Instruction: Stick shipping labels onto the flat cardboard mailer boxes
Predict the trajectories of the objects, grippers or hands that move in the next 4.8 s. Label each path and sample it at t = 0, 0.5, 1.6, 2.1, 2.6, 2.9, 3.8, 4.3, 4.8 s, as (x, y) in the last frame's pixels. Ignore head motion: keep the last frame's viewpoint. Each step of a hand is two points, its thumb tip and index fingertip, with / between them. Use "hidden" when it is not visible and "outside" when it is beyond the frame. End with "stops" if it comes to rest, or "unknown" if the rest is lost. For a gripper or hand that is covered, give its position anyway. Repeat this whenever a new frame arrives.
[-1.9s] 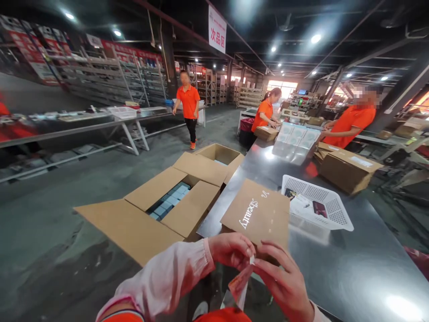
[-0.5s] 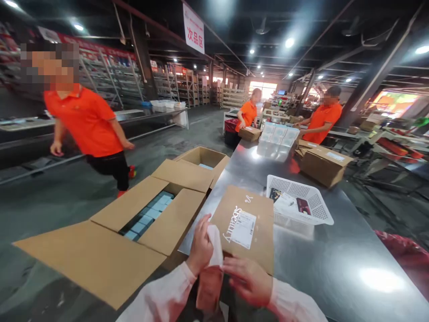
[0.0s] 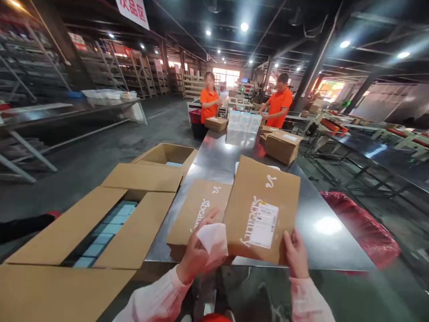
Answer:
strip of shipping labels: (213, 246) (223, 241) hidden (190, 234) (197, 224) (204, 247) (187, 283) (186, 244) (201, 221)
flat cardboard mailer box: (261, 211) (272, 239) (272, 239) (272, 239) hidden hidden hidden hidden hidden
flat cardboard mailer box: (200, 213) (200, 213) (200, 213) (212, 214) (268, 233) (263, 239) stops
flat cardboard mailer box: hidden hidden hidden hidden (203, 212) (203, 212) (203, 212) (212, 216) hidden
white shipping label: (262, 224) (273, 248) (273, 248) (273, 248) hidden hidden hidden hidden hidden
white shipping label: hidden hidden (208, 216) (210, 215) (272, 236) (263, 242) (263, 242) (263, 242) hidden
white shipping label: hidden hidden hidden hidden hidden (212, 231) (210, 219) (209, 218) hidden
left hand: (212, 232)/(211, 227) (211, 208)/(207, 208) unknown
right hand: (284, 232)/(284, 224) (228, 255)/(223, 246) (207, 203)/(211, 191) (229, 224)/(234, 222) (277, 232)/(283, 225) (207, 245)/(207, 235) (205, 211)/(212, 197) (227, 230)/(240, 226) unknown

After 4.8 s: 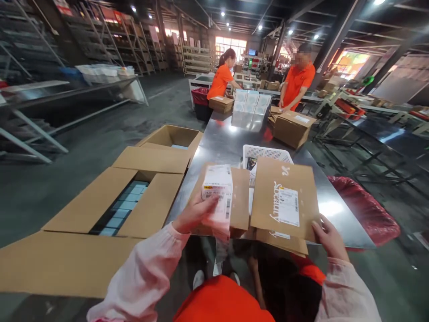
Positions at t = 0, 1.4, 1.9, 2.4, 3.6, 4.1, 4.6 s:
strip of shipping labels: (218, 199) (199, 250) (205, 229) (212, 206) hidden hidden (194, 189)
flat cardboard mailer box: (231, 197) (231, 197) (227, 199) hidden (280, 222) stops
flat cardboard mailer box: hidden hidden hidden (230, 198) (230, 198) (226, 199) (277, 198)
white shipping label: hidden (218, 200) (222, 201) hidden (281, 229) (281, 229) hidden
white shipping label: hidden hidden hidden hidden (220, 201) (216, 204) (279, 207)
left hand: (221, 195)/(224, 191) (194, 264)/(200, 263) unknown

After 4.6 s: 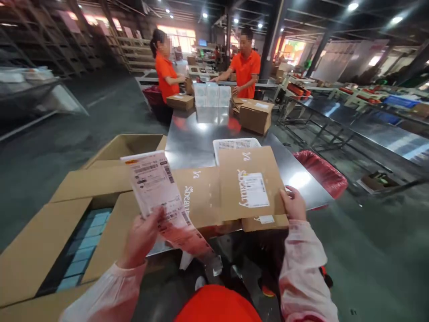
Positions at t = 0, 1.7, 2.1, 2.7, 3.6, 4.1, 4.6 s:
strip of shipping labels: (160, 199) (176, 219) (184, 189) (182, 244) (201, 247) (189, 222) (174, 192)
flat cardboard mailer box: (251, 182) (260, 198) (260, 198) hidden hidden hidden hidden
flat cardboard mailer box: (198, 197) (199, 195) (237, 171) (255, 201) stops
flat cardboard mailer box: hidden hidden hidden (197, 196) (197, 196) (204, 195) (245, 178)
white shipping label: (255, 190) (262, 201) hidden hidden hidden hidden hidden
white shipping label: hidden (199, 200) (241, 180) (253, 205) (253, 205) hidden hidden
white shipping label: hidden hidden hidden (174, 236) (193, 204) (189, 202) (244, 183)
left hand: (168, 206)/(168, 206) (173, 195)/(175, 197) (178, 186)/(189, 188) (178, 236)/(182, 236) (204, 255)/(210, 254) unknown
right hand: (276, 188)/(282, 184) (217, 202)/(226, 196) (260, 185)/(263, 179) (182, 245)/(186, 233) (195, 183)/(199, 175) (213, 202)/(215, 199) (268, 184)/(272, 180)

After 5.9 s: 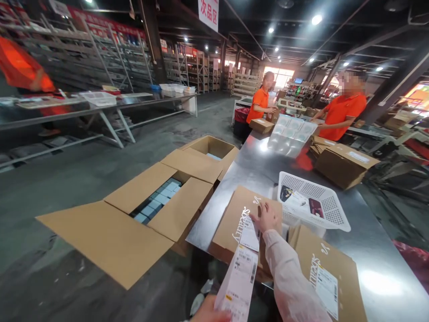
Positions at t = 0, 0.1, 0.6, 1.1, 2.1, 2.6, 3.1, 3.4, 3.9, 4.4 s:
strip of shipping labels: (237, 286) (232, 289) (237, 228) (253, 232) (244, 273) (222, 264) (240, 248) (251, 238) (255, 285) (247, 287)
flat cardboard mailer box: (247, 225) (247, 225) (256, 228) (330, 274) (348, 289) (348, 289) (348, 289) (348, 289) hidden hidden
flat cardboard mailer box: hidden hidden hidden (273, 238) (273, 238) (258, 237) (311, 262) (340, 276) (326, 275) (326, 275)
white shipping label: (250, 233) (249, 233) (252, 231) (329, 285) (335, 297) (335, 297) (335, 297) hidden hidden hidden
white shipping label: hidden hidden hidden hidden (251, 237) (250, 232) (300, 261) (330, 278) hidden hidden
white shipping label: hidden hidden hidden hidden hidden hidden hidden hidden (260, 274) (247, 280)
left hand: (235, 316)/(239, 309) (229, 321)/(233, 315) (235, 217)/(236, 213) (255, 229)/(256, 225) (253, 268)/(250, 261) (223, 260)/(227, 269) unknown
right hand: (252, 212)/(257, 205) (246, 219)/(251, 208) (275, 248)/(279, 249) (355, 291)/(370, 298) (254, 224)/(256, 226) (235, 267)/(231, 248) unknown

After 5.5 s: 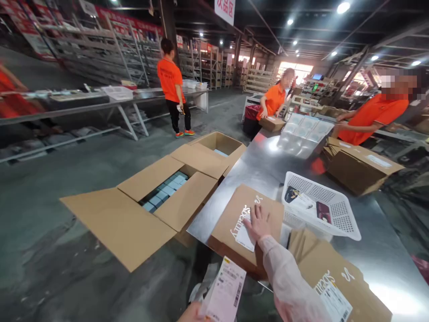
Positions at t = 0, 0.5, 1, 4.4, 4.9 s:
strip of shipping labels: hidden hidden (278, 266) hidden (207, 263)
flat cardboard mailer box: (248, 225) (259, 234) outside hidden hidden
white shipping label: (246, 233) (249, 234) (347, 316) hidden hidden
white shipping label: hidden hidden (268, 222) (316, 298) (316, 298)
white shipping label: hidden hidden hidden (245, 244) (248, 234)
right hand: (244, 221)/(250, 209) (269, 250)/(274, 249) (313, 302)/(320, 289) (249, 228)/(251, 228) (226, 269)/(225, 249)

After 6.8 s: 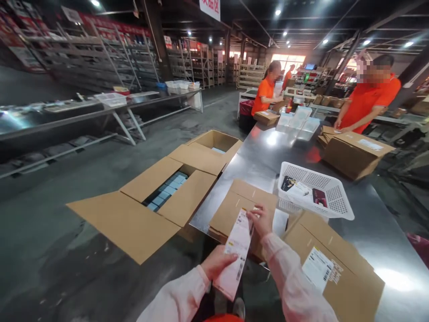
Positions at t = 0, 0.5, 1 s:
strip of shipping labels: (232, 264) (216, 238) (243, 218)
flat cardboard mailer box: (244, 215) (248, 217) (274, 228)
white shipping label: (242, 228) (243, 219) (269, 230)
left hand: (241, 257)/(242, 254) (217, 237)/(220, 245) (243, 215)/(242, 219)
right hand: (248, 213)/(248, 214) (225, 257)/(221, 242) (291, 259)/(295, 251)

